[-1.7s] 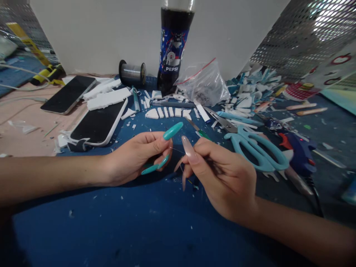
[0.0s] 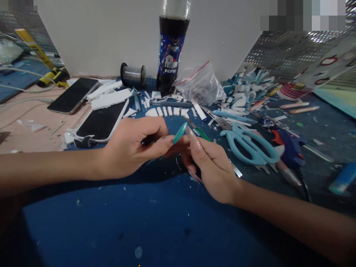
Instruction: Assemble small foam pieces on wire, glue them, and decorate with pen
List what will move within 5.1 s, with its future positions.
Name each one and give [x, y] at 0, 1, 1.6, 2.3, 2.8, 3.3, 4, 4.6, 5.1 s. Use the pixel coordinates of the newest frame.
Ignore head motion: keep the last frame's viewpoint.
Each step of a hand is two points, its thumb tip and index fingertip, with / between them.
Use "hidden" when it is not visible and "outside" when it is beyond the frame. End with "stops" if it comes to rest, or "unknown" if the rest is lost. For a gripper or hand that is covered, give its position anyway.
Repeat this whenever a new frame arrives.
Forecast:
thin beaded wire: [179, 163] [182, 177] [177, 167] [175, 163] [175, 160] [175, 155] stops
dark blue hot glue gun: [286, 145] [286, 145] [280, 141] [315, 93] [233, 129] [222, 127] stops
left hand: [171, 137]/[157, 151] [161, 142]/[156, 153] [159, 138]/[158, 146] [148, 133]/[150, 139] [151, 129]/[150, 138] [154, 131]/[152, 139] [153, 131]/[151, 140] [154, 132]/[152, 140] [156, 131]/[152, 140]
right hand: [188, 138]/[165, 152] [164, 154]/[163, 161] [275, 134]/[279, 129] [256, 115]/[291, 115] [215, 142]/[230, 134] [214, 137]/[235, 146] stops

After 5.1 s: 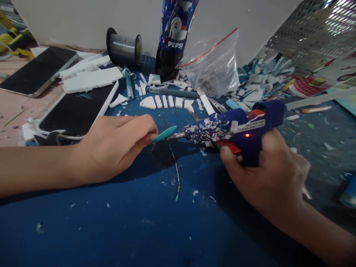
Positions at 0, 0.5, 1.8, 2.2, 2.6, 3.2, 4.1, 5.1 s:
left hand: [152, 130]/[147, 141] [153, 135]/[149, 141] [156, 134]/[151, 139] [154, 134]/[151, 138] [154, 136]/[152, 139] stops
right hand: [227, 143]/[257, 153] [223, 140]/[250, 146] [222, 141]/[252, 148] [224, 142]/[249, 147] [223, 141]/[252, 148] [220, 143]/[255, 147] [222, 143]/[254, 146] [228, 144]/[254, 147]

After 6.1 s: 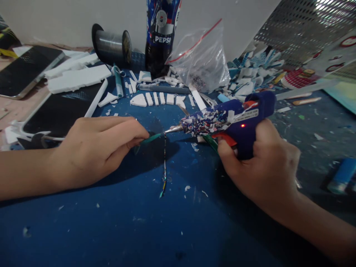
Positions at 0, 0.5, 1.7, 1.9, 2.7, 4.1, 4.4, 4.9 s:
left hand: [141, 135]/[142, 138] [138, 133]/[143, 139] [135, 148]/[146, 147] [137, 138]/[142, 143] [139, 134]/[135, 142] [140, 136]/[131, 143] [141, 136]/[130, 143] [140, 136]/[127, 146]
right hand: [223, 138]/[244, 141] [219, 137]/[240, 140] [217, 137]/[237, 138] [217, 137]/[238, 139] [216, 139]/[245, 143] [214, 140]/[238, 141] [216, 139]/[233, 137] [216, 138]/[237, 140]

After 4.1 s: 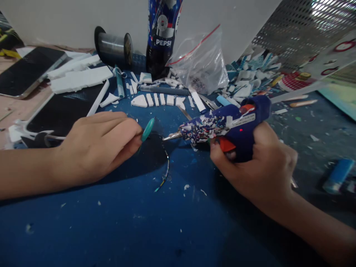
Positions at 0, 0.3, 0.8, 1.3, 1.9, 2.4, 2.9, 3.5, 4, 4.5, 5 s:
thin beaded wire: [169, 162] [168, 163] [169, 161] [182, 154] [178, 151] [175, 147] [173, 148] [170, 155] [168, 159] [170, 157] [171, 163]
dark blue hot glue gun: [231, 125] [235, 124] [236, 122] [238, 123] [308, 118] [304, 141] hidden hidden hidden hidden hidden
left hand: [141, 136]/[132, 143] [142, 136]/[131, 142] [141, 135]/[129, 146] [143, 138]/[130, 148] [140, 135]/[125, 147] [137, 132]/[131, 140] [134, 131]/[131, 140] [133, 127]/[128, 139] [127, 124]/[120, 140] [129, 125]/[120, 145] [129, 138]/[121, 158]
right hand: [212, 140]/[235, 142] [214, 139]/[231, 138] [215, 138]/[235, 140] [214, 138]/[234, 139] [262, 121]/[299, 131] [281, 141]/[301, 137] [205, 151]/[209, 119] [330, 194]/[319, 206] [227, 157]/[228, 133] [208, 144]/[204, 134] [170, 119]/[163, 99]

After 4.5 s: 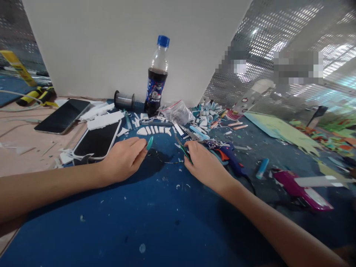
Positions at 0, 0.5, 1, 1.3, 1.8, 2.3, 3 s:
thin beaded wire: [167, 161] [168, 162] [165, 162] [166, 162] [167, 164] [166, 164] [158, 154]
white segmented foam fish: [155, 131] [155, 131] [154, 135] [161, 136] [198, 167] [168, 181] [173, 176]
left hand: [146, 146]/[139, 157] [148, 152]/[142, 164] [147, 153]/[143, 163] [148, 153]/[142, 163] [146, 153]/[140, 163] [146, 151]/[140, 161] [145, 145]/[141, 161]
right hand: [187, 155]/[184, 150] [165, 142]/[160, 132] [149, 136]/[144, 129] [156, 140]/[155, 131] [200, 166]/[200, 142] [157, 173]/[157, 150] [172, 157]/[174, 161]

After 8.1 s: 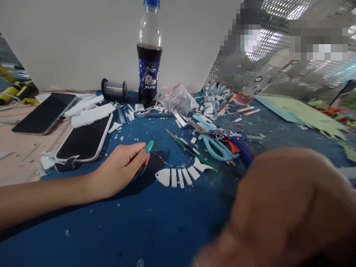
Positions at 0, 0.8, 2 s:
thin beaded wire: [167, 162] [160, 154] [161, 165]
left hand: [148, 149]/[139, 167] [146, 147]/[142, 166] [135, 162]/[141, 155]
right hand: [206, 179]/[180, 169] [172, 147]/[174, 169] [168, 158]/[170, 179]

